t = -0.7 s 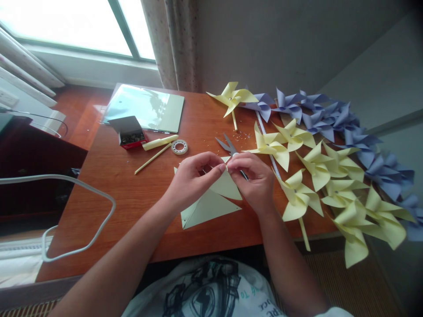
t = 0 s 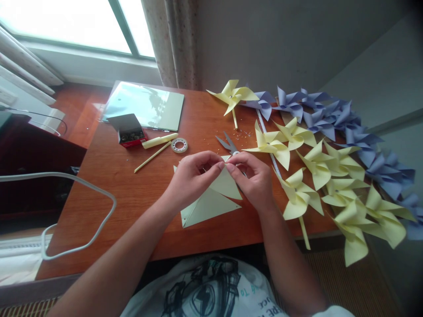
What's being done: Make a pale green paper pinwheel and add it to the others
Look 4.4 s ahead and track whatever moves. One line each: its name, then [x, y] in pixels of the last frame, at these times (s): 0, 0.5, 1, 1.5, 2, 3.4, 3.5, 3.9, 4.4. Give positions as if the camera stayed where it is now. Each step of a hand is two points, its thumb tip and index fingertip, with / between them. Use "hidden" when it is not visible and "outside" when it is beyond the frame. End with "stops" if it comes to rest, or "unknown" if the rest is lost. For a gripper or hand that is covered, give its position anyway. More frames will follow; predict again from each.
left hand: [227, 165]/[226, 170] [228, 166]/[225, 170] [228, 166]/[225, 170] [229, 167]/[226, 170] [229, 166]/[225, 171] [221, 165]/[223, 169] [222, 166]/[224, 168] [223, 166]/[224, 169] [218, 166]/[222, 168]

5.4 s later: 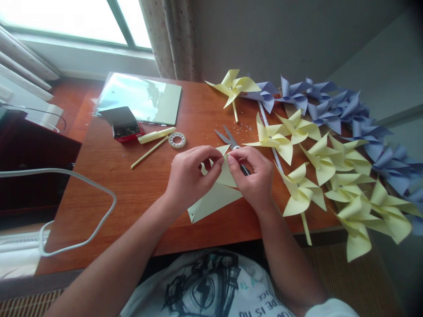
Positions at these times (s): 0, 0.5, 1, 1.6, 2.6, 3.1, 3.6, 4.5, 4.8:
right hand: [229, 159]/[226, 161] [228, 160]/[225, 162] [227, 160]/[224, 162] [226, 163]/[220, 161] [227, 164]/[218, 156] [237, 156]/[226, 157] [231, 160]/[230, 160] [237, 156]/[236, 156] [243, 167]/[244, 155]

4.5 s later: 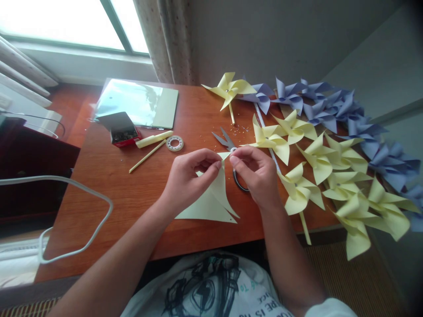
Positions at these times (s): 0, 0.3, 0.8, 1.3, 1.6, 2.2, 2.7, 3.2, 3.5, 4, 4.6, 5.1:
pale green cut paper square: [211, 194] [207, 195] [206, 196] [205, 196] [205, 195] [204, 191] [202, 191] stops
black and white scissors: [233, 151] [235, 154] [234, 154] [236, 159] [228, 164] [228, 166] [227, 167] [227, 167] [228, 167] [229, 165] [246, 143] [234, 145]
left hand: [223, 166]/[223, 168] [220, 162]/[219, 164] [222, 160]/[219, 163] [222, 162]/[218, 161] [221, 160]/[218, 160] [217, 158]/[218, 157] [216, 161]/[216, 160] [216, 162]/[216, 160] [216, 162]/[216, 161] [217, 161]/[217, 161] [217, 159]/[211, 161] [215, 156]/[208, 157]
right hand: [233, 158]/[232, 158] [241, 169]/[241, 157] [241, 172]/[247, 161] [231, 186]/[234, 160] [226, 188]/[230, 160] [227, 189]/[232, 159] [226, 190]/[232, 160] [227, 190]/[232, 160] [227, 190]/[232, 160] [229, 184]/[233, 161] [248, 159]/[238, 157] [235, 170]/[242, 151]

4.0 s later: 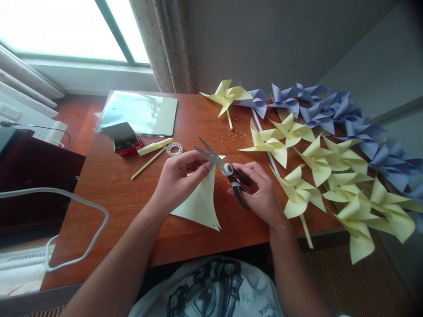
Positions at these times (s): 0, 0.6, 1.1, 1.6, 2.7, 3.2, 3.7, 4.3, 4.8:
pale green cut paper square: [200, 196] [201, 193] [200, 194] [199, 194] [202, 191] [205, 190] [219, 162] [204, 163] [203, 170]
black and white scissors: [227, 170] [243, 149] [231, 151] [231, 156] [223, 157] stops
left hand: [215, 167]/[215, 167] [214, 165]/[209, 166] [213, 162]/[207, 163] [213, 163]/[205, 164] [217, 169]/[212, 167] [214, 164]/[213, 166] [201, 155]/[202, 144] [188, 144]/[182, 147] [186, 146]/[182, 148]
right hand: [228, 189]/[231, 165] [245, 164]/[236, 162] [234, 174]/[240, 156] [237, 173]/[241, 161] [216, 168]/[216, 168] [222, 165]/[223, 168] [247, 152]/[248, 155] [238, 156]/[239, 157] [241, 154]/[240, 155]

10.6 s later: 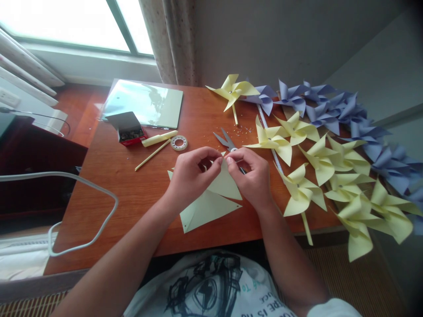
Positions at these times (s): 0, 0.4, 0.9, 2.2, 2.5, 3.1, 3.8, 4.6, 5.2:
pale green cut paper square: [209, 195] [211, 194] [211, 193] [213, 191] [211, 190] [210, 188] [208, 186] [209, 185] [213, 187]
left hand: [224, 161]/[222, 163] [225, 161]/[223, 162] [223, 163]/[224, 164] [223, 161]/[220, 161] [222, 161]/[220, 162] [217, 158]/[216, 159] [215, 154]/[214, 154] [217, 154]/[217, 154] [220, 156]/[221, 156]
right hand: [228, 160]/[225, 164] [227, 161]/[228, 164] [227, 161]/[227, 163] [226, 161]/[223, 161] [225, 162]/[220, 161] [225, 160]/[221, 160] [226, 163]/[217, 154] [225, 164]/[213, 153] [228, 159]/[221, 157]

